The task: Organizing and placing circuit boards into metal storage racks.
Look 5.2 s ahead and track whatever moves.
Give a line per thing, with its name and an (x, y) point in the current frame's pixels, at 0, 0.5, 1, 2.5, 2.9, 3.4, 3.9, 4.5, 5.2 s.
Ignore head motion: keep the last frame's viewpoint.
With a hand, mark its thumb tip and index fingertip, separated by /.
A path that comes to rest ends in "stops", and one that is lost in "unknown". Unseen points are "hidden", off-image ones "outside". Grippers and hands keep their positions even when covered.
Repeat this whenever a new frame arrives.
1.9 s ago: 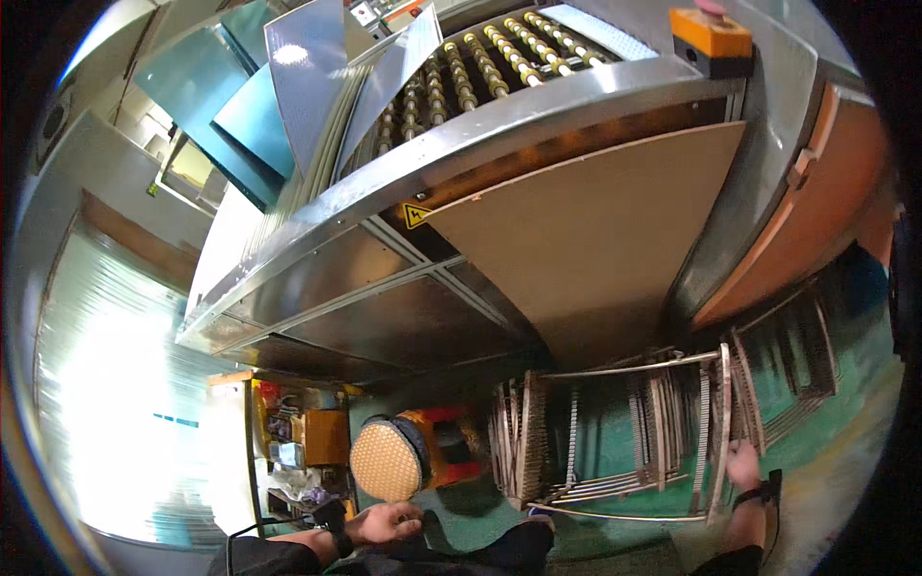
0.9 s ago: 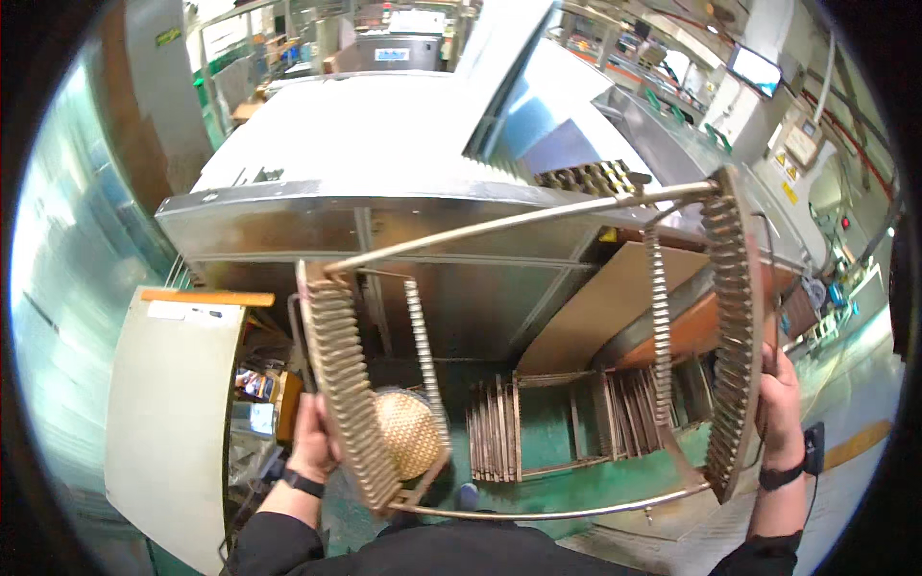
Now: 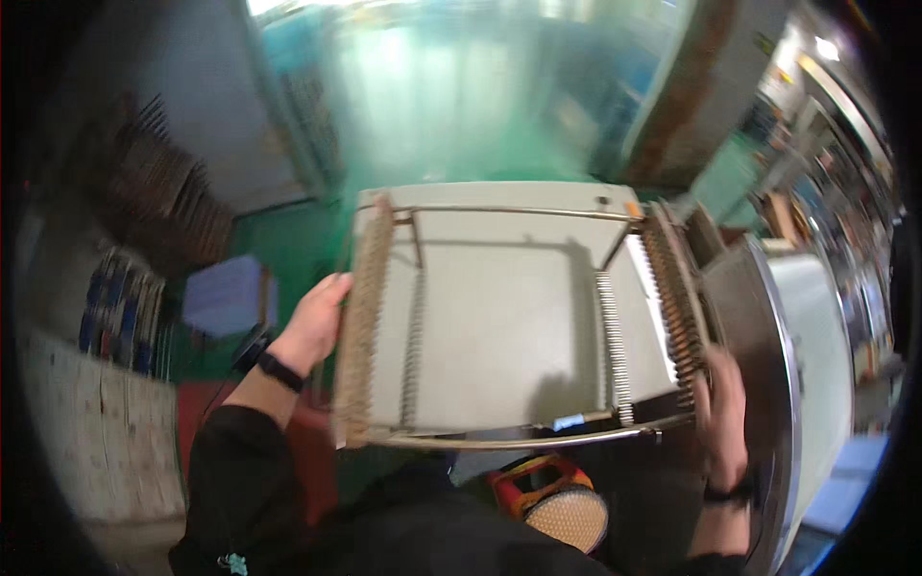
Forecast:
slotted metal rack: (519, 328) (527, 315) (546, 309) (547, 309) (578, 290) (699, 455) stops
stack of blue circuit boards: hidden hidden hidden hidden hidden hidden hidden (834, 379) (791, 368)
left hand: (356, 281)/(372, 285) (382, 250)/(369, 219) (594, 204)/(580, 189) (597, 195)/(584, 199) (572, 179)/(558, 171) (763, 274)/(762, 267) (821, 388)/(819, 386) (801, 343)/(795, 319) (781, 336)/(772, 320)
right hand: (700, 388)/(708, 359) (655, 418)/(658, 400) (657, 426)/(648, 403) (799, 423)/(806, 413) (799, 391)/(811, 381) unknown

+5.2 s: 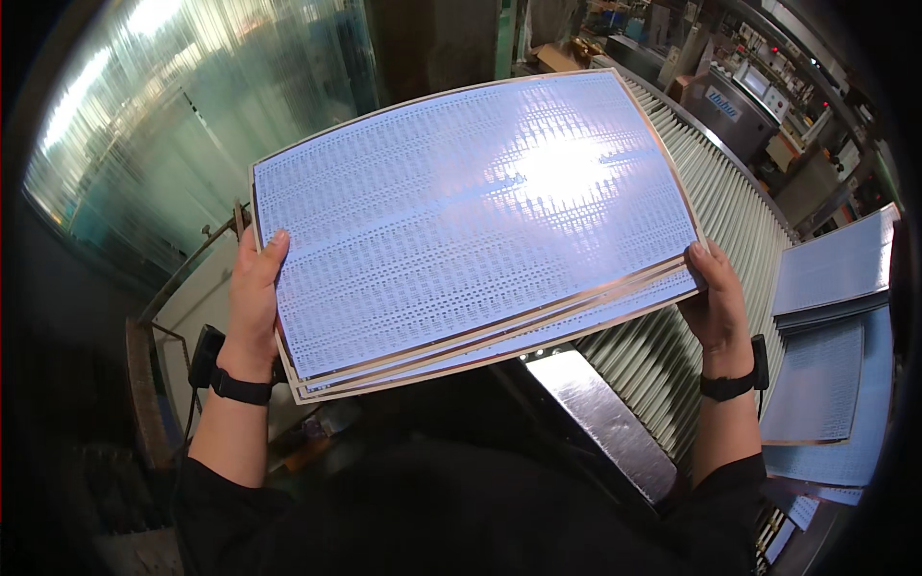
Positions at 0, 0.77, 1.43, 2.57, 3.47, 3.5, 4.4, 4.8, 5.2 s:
stack of blue circuit boards: (475, 230) (450, 253) (351, 230) (247, 263) (240, 259) (243, 258) (210, 281) (219, 270) (228, 268)
left hand: (282, 231)/(292, 213) (261, 249)/(277, 229) (197, 311)/(201, 289) (141, 386)/(143, 376) (132, 384)/(134, 368) (132, 384)/(134, 368) (111, 393)/(113, 382) (118, 405)/(114, 392) (119, 399)/(117, 391)
right hand: (698, 244)/(676, 235) (667, 246)/(645, 238) (590, 233)/(577, 199) (368, 231)/(373, 228) (345, 230)/(347, 225) (347, 230)/(349, 226) (368, 227)/(365, 205) (347, 241)/(354, 227) (357, 244)/(365, 226)

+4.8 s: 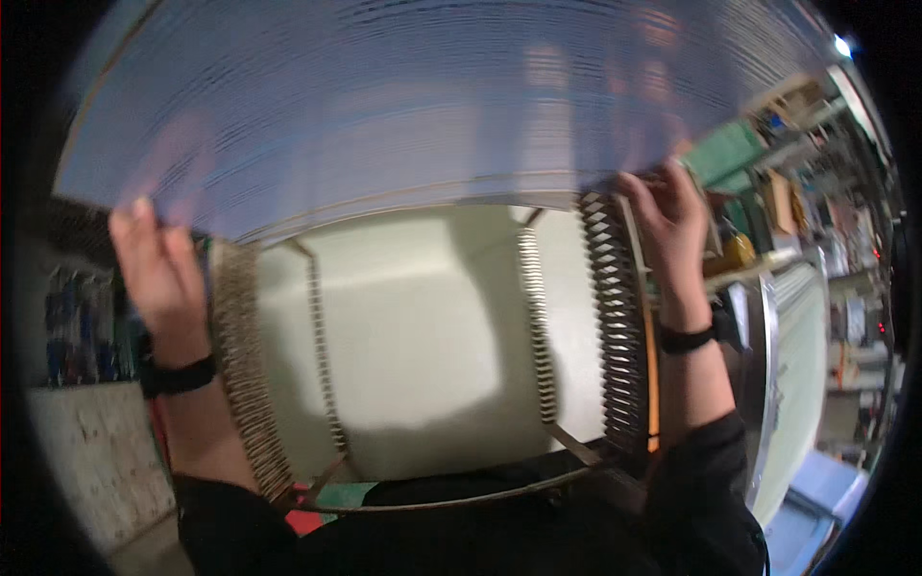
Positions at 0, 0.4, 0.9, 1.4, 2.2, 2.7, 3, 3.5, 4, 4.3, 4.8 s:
slotted metal rack: (425, 353) (425, 353) (425, 353) (425, 353) (425, 353) (425, 353) (425, 353) (425, 353) (455, 331) (447, 347) (475, 327)
stack of blue circuit boards: (418, 101) (425, 106) (412, 121) (436, 141) (441, 127) (442, 132) (429, 148) (435, 205) stops
left hand: (159, 208)/(160, 185) (162, 199)/(162, 185) (161, 198)/(156, 173) (147, 196)/(143, 170) (118, 207)/(100, 177) (129, 199)/(113, 171) (143, 190)/(128, 157) (171, 186)/(175, 152) (207, 209)/(218, 196) (209, 214)/(228, 200) (393, 104)/(383, 104)
right hand: (632, 184)/(642, 176) (628, 189)/(641, 179) (640, 192)/(642, 180) (708, 108)/(747, 49) (794, 74)/(728, 37) (793, 92)/(723, 62) (717, 87)/(704, 63) (672, 146)/(664, 135) (631, 257)/(630, 230) (627, 326)/(627, 286) (590, 348)/(591, 343)

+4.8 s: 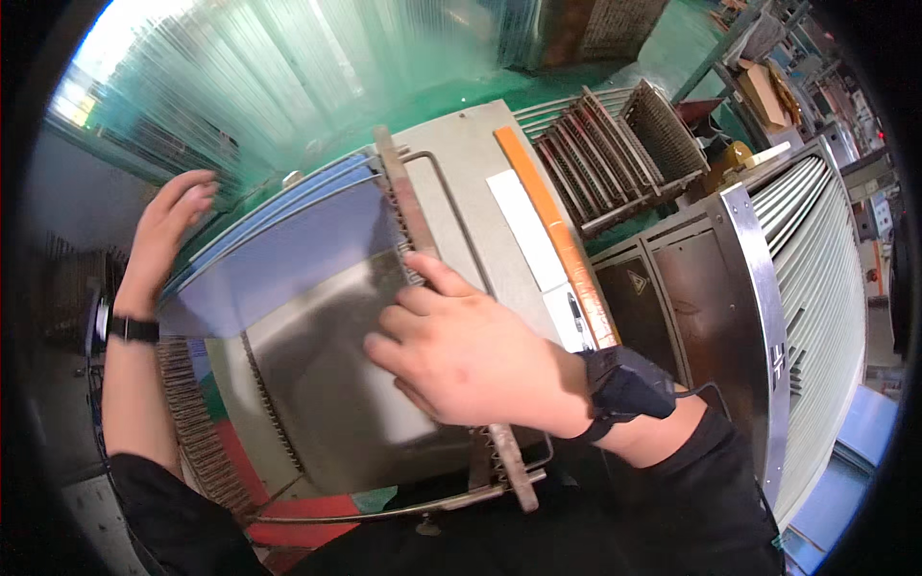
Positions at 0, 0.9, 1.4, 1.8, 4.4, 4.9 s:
slotted metal rack: (331, 353) (321, 357) (339, 358) (358, 296) (316, 391) (316, 391)
left hand: (188, 192)/(200, 185) (295, 175)/(290, 188) (281, 184)/(280, 177) (265, 188)/(265, 191) (67, 412)/(70, 371) (59, 399)/(66, 362)
right hand: (410, 367)/(410, 360) (402, 366)/(405, 361) (394, 361)/(391, 342) (796, 414)/(832, 389) unknown

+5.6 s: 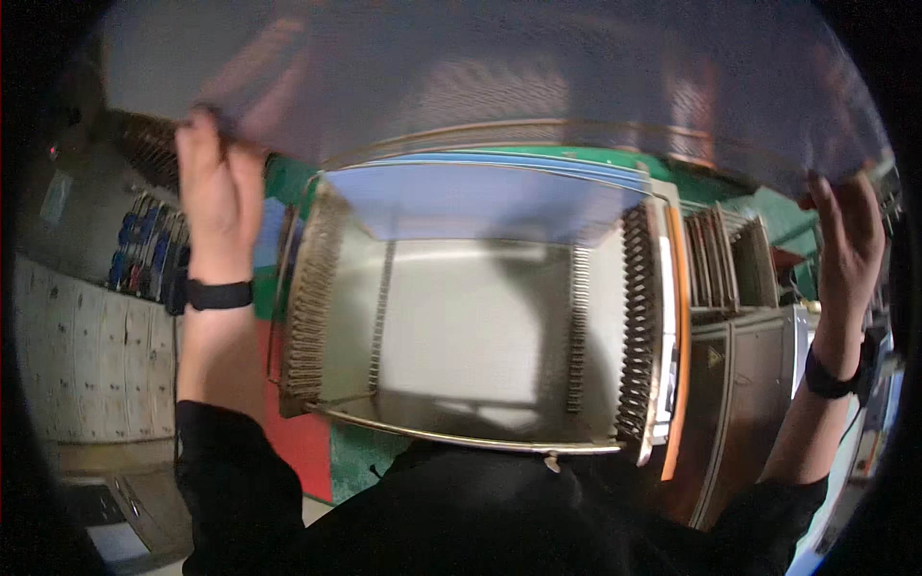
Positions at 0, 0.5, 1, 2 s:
stack of blue circuit boards: (504, 79) (435, 107) (494, 117) (476, 128)
left hand: (199, 116)/(220, 88) (261, 144)/(279, 128) (262, 144)/(268, 135) (284, 162)/(290, 154)
right hand: (817, 185)/(818, 175) (704, 188)/(704, 188) (660, 185)/(668, 184) (675, 216)/(685, 204)

